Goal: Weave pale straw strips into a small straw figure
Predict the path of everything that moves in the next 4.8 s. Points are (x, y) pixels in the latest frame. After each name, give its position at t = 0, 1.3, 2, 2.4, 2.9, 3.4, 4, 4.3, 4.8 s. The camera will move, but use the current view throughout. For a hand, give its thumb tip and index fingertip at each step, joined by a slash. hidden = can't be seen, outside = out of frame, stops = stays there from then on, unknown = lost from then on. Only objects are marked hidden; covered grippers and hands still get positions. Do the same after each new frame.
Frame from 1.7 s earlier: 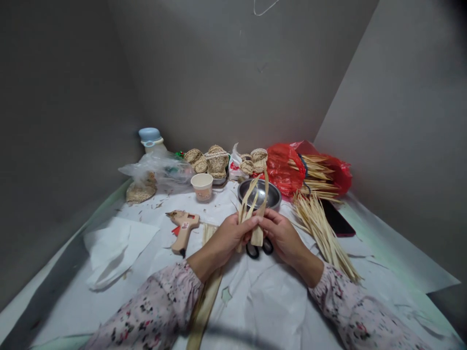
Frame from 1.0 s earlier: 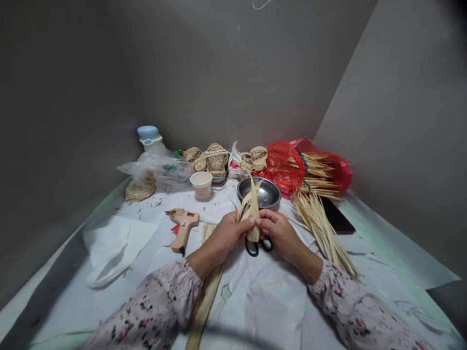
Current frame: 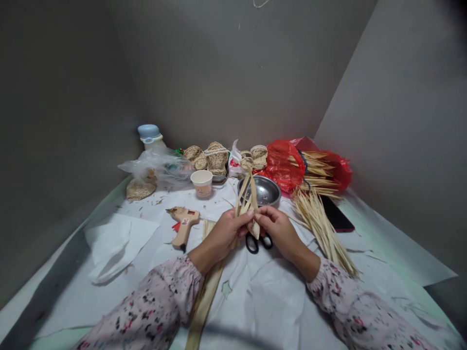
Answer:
bunch of pale straw strips: (241, 202) (211, 202) (225, 200) (224, 202) (240, 201) (198, 184) (195, 180) (229, 191) (228, 193)
narrow pale husk piece: (255, 209) (233, 239) (239, 234) (254, 218) (247, 209) hidden hidden hidden hidden
long wide corn husk: (206, 294) (206, 294) (206, 294) (206, 294) (206, 294) (206, 294) (218, 269) (270, 196) (246, 197)
left hand: (258, 214)/(251, 224) (219, 188)/(217, 193) (234, 199)/(237, 202) (244, 199)/(238, 210) (257, 213)/(253, 220) (213, 185)/(215, 193) (215, 183)/(213, 190) (247, 201)/(241, 209) (251, 207)/(244, 212)
right hand: (255, 215)/(255, 219) (239, 255)/(238, 254) (241, 237)/(239, 237) (252, 219)/(251, 224) (260, 210)/(251, 212) (231, 257)/(226, 259) (239, 247)/(233, 248) (263, 209)/(260, 209) (265, 208)/(263, 206)

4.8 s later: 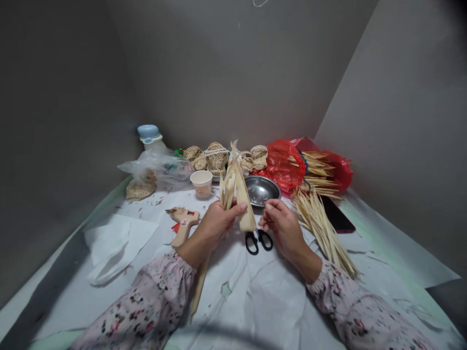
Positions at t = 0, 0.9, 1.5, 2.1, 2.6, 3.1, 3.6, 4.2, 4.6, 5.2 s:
bunch of pale straw strips: (226, 193) (235, 194) (247, 205) (230, 195) (221, 191) (231, 197) (219, 190) (236, 196) (239, 198) (241, 200)
long wide corn husk: (243, 195) (253, 197) (265, 213) (247, 226) (246, 204) (249, 198) (234, 192) (270, 197) (266, 199) (258, 197)
left hand: (249, 207)/(243, 211) (255, 209)/(249, 213) (263, 228)/(253, 227) (255, 210)/(250, 210) (244, 200)/(239, 208) (251, 207)/(241, 216) (242, 198)/(232, 208) (252, 211)/(251, 212) (257, 217)/(248, 219) (257, 216)/(248, 222)
right hand: (264, 208)/(262, 206) (260, 211)/(258, 215) (267, 205)/(260, 202) (274, 200)/(267, 206) (254, 218)/(251, 221) (260, 212)/(254, 210) (268, 205)/(258, 215) (259, 207)/(254, 210) (258, 209)/(254, 209) (253, 223)/(249, 221)

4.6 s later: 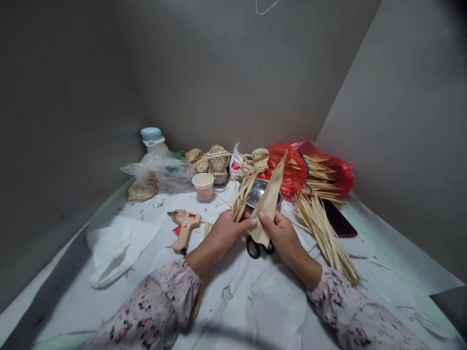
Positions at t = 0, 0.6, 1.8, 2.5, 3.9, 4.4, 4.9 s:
bunch of pale straw strips: (241, 202) (243, 204) (241, 198) (225, 189) (239, 202) (243, 207) (244, 205)
long wide corn husk: (269, 204) (260, 202) (264, 203) (271, 193) (263, 202) stops
left hand: (259, 221)/(250, 223) (259, 220)/(250, 226) (256, 214)/(254, 224) (243, 203)/(244, 205) (259, 220)/(251, 224) (258, 222)/(252, 228) (259, 223)/(250, 228)
right hand: (260, 213)/(256, 213) (255, 227)/(251, 225) (259, 216)/(256, 215) (277, 204)/(276, 211) (254, 222)/(251, 219) (255, 225)/(251, 223) (259, 217)/(256, 219)

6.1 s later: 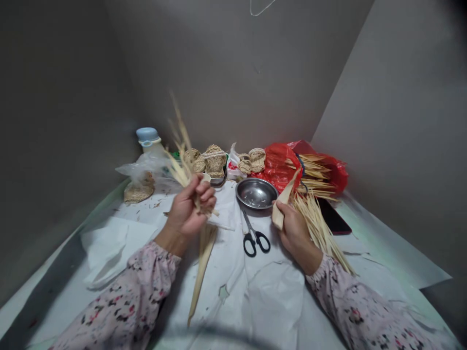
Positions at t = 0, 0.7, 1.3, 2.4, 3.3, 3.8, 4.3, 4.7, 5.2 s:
bunch of pale straw strips: (185, 175) (232, 199) (236, 204) (182, 177) (232, 204) (235, 203) (233, 201) (223, 201) (186, 178)
long wide corn husk: (283, 200) (248, 199) (246, 204) (282, 196) (247, 205) (247, 207) (248, 210) (258, 208) (277, 203)
left hand: (202, 178)/(202, 180) (250, 215)/(240, 223) (249, 219)/(239, 229) (195, 191)/(195, 193) (252, 220)/(252, 222) (253, 220)/(250, 224) (250, 217)/(247, 224) (241, 213)/(240, 214) (205, 187)/(200, 188)
right hand: (276, 202)/(275, 204) (248, 217)/(246, 218) (247, 223)/(248, 227) (277, 206)/(280, 210) (249, 214)/(247, 217) (247, 223)/(247, 226) (251, 215)/(251, 219) (257, 209)/(257, 215) (275, 205)/(277, 210)

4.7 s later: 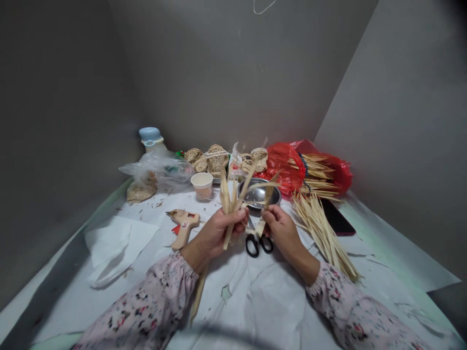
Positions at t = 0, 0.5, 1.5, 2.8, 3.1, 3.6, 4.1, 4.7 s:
bunch of pale straw strips: (230, 202) (194, 180) (241, 205) (239, 206) (238, 206) (240, 205) (241, 208) (236, 204)
long wide corn husk: (264, 209) (283, 204) (258, 218) (252, 214) (250, 213) (251, 214) (251, 218) (251, 211)
left hand: (249, 214)/(247, 216) (213, 189)/(208, 189) (262, 227)/(257, 224) (258, 219)/(251, 229) (256, 217)/(254, 228) (255, 220)/(247, 229) (260, 222)/(250, 233) (252, 216)/(250, 225)
right hand: (263, 210)/(263, 216) (280, 206)/(283, 211) (254, 213)/(250, 215) (253, 220)/(252, 226) (250, 221)/(250, 228) (252, 223)/(253, 227) (253, 227)/(254, 230) (255, 225)/(256, 227)

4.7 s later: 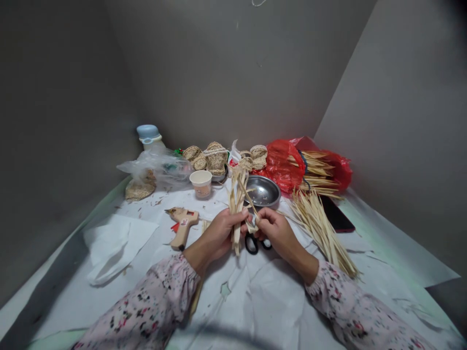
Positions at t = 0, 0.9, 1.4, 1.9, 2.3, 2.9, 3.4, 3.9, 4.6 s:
bunch of pale straw strips: (236, 201) (246, 207) (217, 191) (206, 189) (238, 197) (200, 179) (194, 173) (240, 197) (224, 192)
long wide corn husk: (252, 208) (262, 210) (288, 221) (358, 203) (266, 198) hidden hidden hidden hidden
tapered corn husk: (198, 290) (198, 290) (198, 290) (198, 290) (198, 290) (198, 290) (245, 237) (258, 209) (261, 201)
left hand: (253, 214)/(251, 223) (261, 220)/(261, 228) (232, 198)/(227, 207) (224, 195)/(222, 201) (254, 207)/(255, 211) (220, 183)/(212, 196) (219, 179)/(213, 191) (256, 211)/(255, 212) (246, 207)/(240, 207)
right hand: (256, 222)/(257, 224) (262, 207)/(258, 218) (287, 201)/(285, 211) (370, 176)/(362, 187) (262, 201)/(259, 208) (231, 241)/(220, 240) (249, 227)/(241, 225) (257, 219)/(252, 213) (272, 209)/(276, 208)

